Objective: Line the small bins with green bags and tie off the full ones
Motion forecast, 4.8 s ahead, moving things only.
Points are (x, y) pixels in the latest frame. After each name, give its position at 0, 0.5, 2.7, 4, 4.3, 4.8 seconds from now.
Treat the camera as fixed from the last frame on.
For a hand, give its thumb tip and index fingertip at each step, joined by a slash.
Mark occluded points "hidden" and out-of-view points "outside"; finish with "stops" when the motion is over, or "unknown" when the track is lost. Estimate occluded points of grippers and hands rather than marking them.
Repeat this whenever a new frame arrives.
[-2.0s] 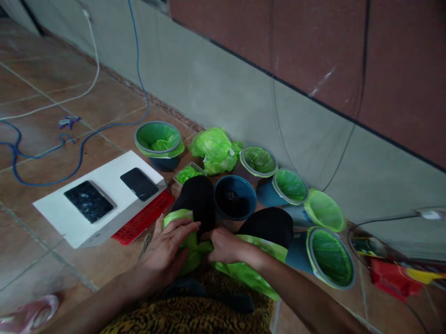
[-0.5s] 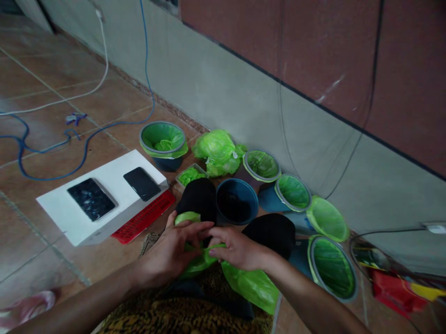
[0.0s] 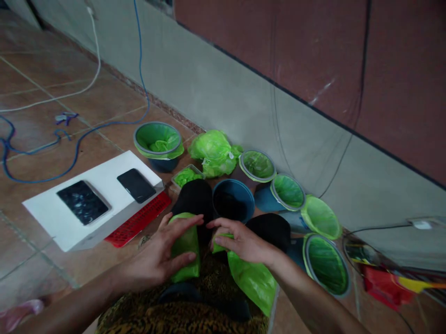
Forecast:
roll of green bags: (184, 247) hidden (28, 212) hidden hidden hidden
green bin liner: (252, 276) (248, 271) (220, 220) (250, 212) (259, 215) (257, 215)
right hand: (211, 240)/(204, 229) (174, 271)/(177, 244) (215, 179)/(208, 181) (266, 215)/(271, 206) (247, 209)/(247, 206) (329, 220)/(320, 222)

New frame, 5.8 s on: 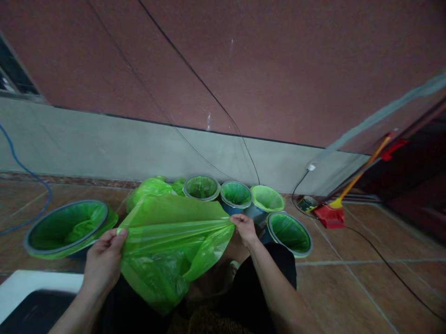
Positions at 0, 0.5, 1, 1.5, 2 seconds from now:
green bin liner: (174, 246) (181, 238) (177, 242) (214, 257) (234, 261)
left hand: (132, 232)/(125, 235) (140, 229)/(134, 232) (128, 229)/(120, 236) (160, 225)/(149, 233) (191, 235)/(187, 235)
right hand: (231, 217)/(232, 218) (219, 232)/(216, 235) (233, 222)/(234, 226) (200, 239)/(194, 231) (184, 250)/(185, 233)

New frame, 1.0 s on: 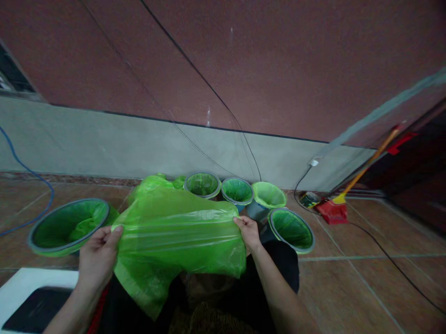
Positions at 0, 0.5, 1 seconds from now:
green bin liner: (178, 239) (215, 255) (234, 259)
left hand: (127, 228)/(120, 234) (160, 223)/(149, 231) (191, 233)/(187, 233)
right hand: (234, 219)/(235, 223) (200, 237)/(194, 230) (184, 248)/(184, 231)

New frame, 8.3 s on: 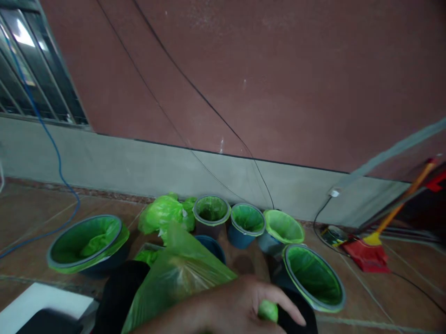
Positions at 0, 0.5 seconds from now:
green bin liner: (183, 278) (194, 261)
crumpled black plastic bag: (229, 258) (229, 312)
left hand: outside/(311, 325) (206, 219)/(213, 203)
right hand: (214, 270)/(216, 257) (206, 263)/(200, 245)

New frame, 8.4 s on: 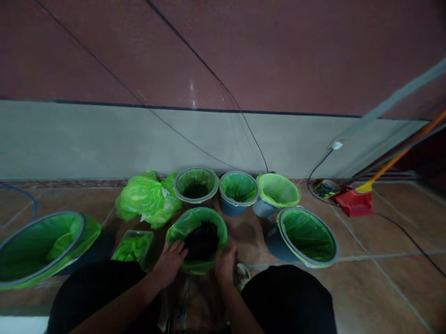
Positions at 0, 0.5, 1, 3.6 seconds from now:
left hand: (174, 262)/(186, 250) (173, 233)/(175, 233) (172, 228)/(176, 224) (176, 237)/(175, 235)
right hand: (221, 252)/(226, 240) (185, 241)/(183, 237) unknown

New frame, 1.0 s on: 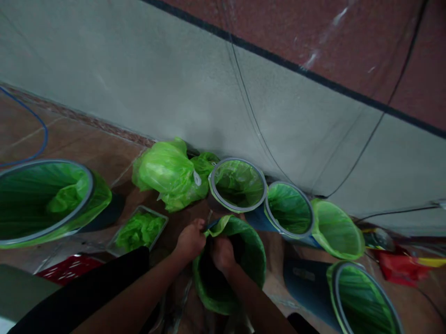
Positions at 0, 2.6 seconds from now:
small dark blue bin: (230, 266) (230, 277)
left hand: (200, 235)/(204, 227) (202, 246)/(198, 239)

